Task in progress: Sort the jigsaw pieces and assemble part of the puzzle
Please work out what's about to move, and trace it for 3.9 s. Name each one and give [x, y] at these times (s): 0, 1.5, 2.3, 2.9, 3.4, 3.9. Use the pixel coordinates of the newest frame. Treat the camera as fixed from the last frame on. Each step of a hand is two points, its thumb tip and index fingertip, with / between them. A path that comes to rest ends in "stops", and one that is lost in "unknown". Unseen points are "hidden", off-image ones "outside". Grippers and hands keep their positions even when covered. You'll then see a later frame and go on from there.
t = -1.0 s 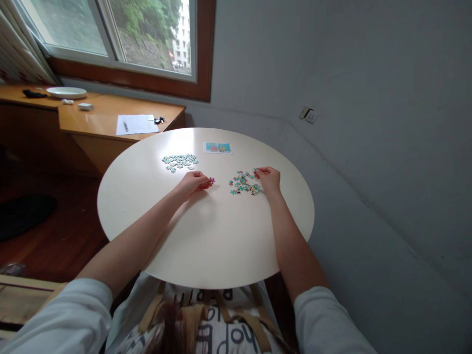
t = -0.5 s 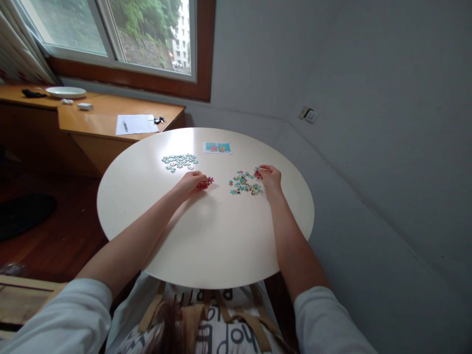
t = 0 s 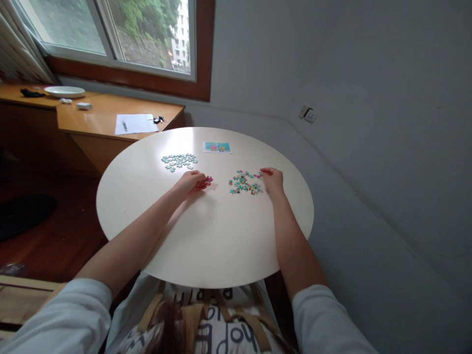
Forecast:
right hand: [261, 173]/[259, 170] [260, 177]/[255, 175] [243, 173]/[239, 175] [241, 175]/[236, 177] [231, 184]/[229, 180] unknown

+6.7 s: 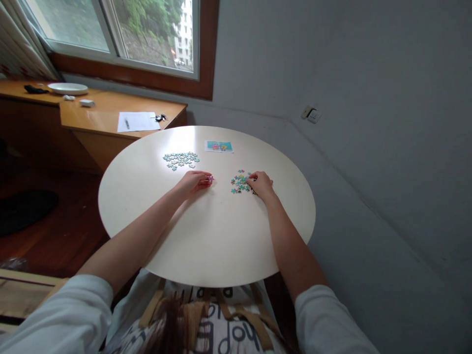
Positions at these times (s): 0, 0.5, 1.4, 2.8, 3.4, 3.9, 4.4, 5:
blue jigsaw piece: [249, 179] [245, 178] [263, 170] [268, 180] stops
right hand: [247, 180]/[248, 179] [243, 180]/[244, 179] [263, 170]/[260, 168] [269, 180]/[270, 179] [256, 174]/[253, 173] [239, 178]/[236, 178] [239, 180]/[236, 179] [235, 182]/[235, 182]

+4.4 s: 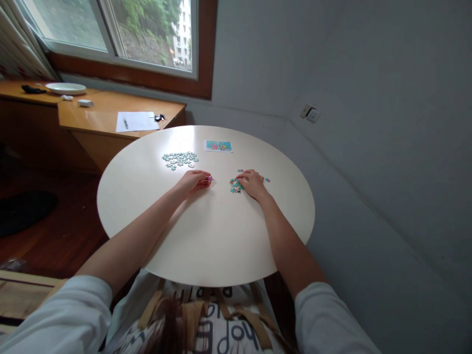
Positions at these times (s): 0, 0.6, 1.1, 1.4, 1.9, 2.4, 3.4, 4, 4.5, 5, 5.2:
left hand: [209, 178]/[210, 176] [213, 182]/[213, 179] [212, 184]/[213, 184] stops
right hand: [238, 180]/[236, 179] [235, 182]/[234, 181] [240, 180]/[236, 180] [250, 178]/[246, 177] [254, 183]/[253, 183] [260, 178]/[256, 176] [251, 183]/[245, 180] [248, 184]/[245, 182] [254, 179]/[246, 177] [257, 180]/[248, 174] [260, 179]/[253, 174]

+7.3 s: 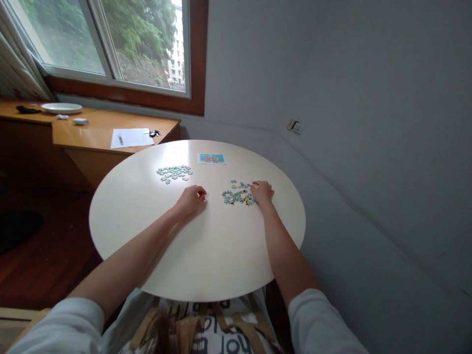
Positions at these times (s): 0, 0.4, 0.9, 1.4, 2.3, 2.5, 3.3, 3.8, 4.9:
teal green jigsaw piece: hidden hidden hidden hidden hidden hidden [243, 192] [243, 191] [262, 186]
right hand: [253, 187]/[252, 184] [251, 189]/[249, 186] [243, 190]/[240, 188] [231, 193]/[232, 188] [245, 189]/[240, 189] [248, 188]/[244, 187] [243, 193]/[244, 190] [244, 192]/[244, 190] [264, 184]/[262, 184]

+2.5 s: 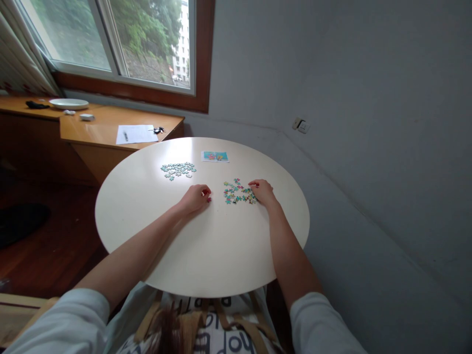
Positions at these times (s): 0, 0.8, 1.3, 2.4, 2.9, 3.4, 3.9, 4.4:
teal green jigsaw piece: hidden [246, 190] [246, 190] [266, 185] [265, 188] [265, 188] [265, 188] hidden
right hand: [251, 187]/[248, 186] [247, 192]/[248, 189] [248, 190]/[248, 188] [268, 184]/[266, 183] [267, 186]/[265, 186] [267, 187]/[265, 188] [266, 188]/[265, 188] [264, 186]/[262, 185]

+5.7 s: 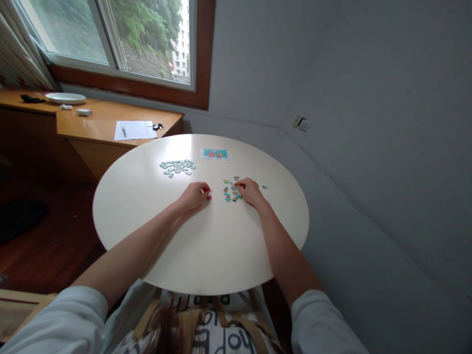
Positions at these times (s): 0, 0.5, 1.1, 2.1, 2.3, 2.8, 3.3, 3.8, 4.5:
blue patterned jigsaw piece: hidden hidden [232, 190] [233, 188] [232, 187] [231, 186] [216, 197] stops
right hand: [237, 187]/[233, 186] [235, 189]/[232, 188] [231, 189]/[233, 189] [232, 190]/[231, 188] [233, 188]/[231, 187] [233, 187]/[230, 186] [219, 195]/[213, 195] stops

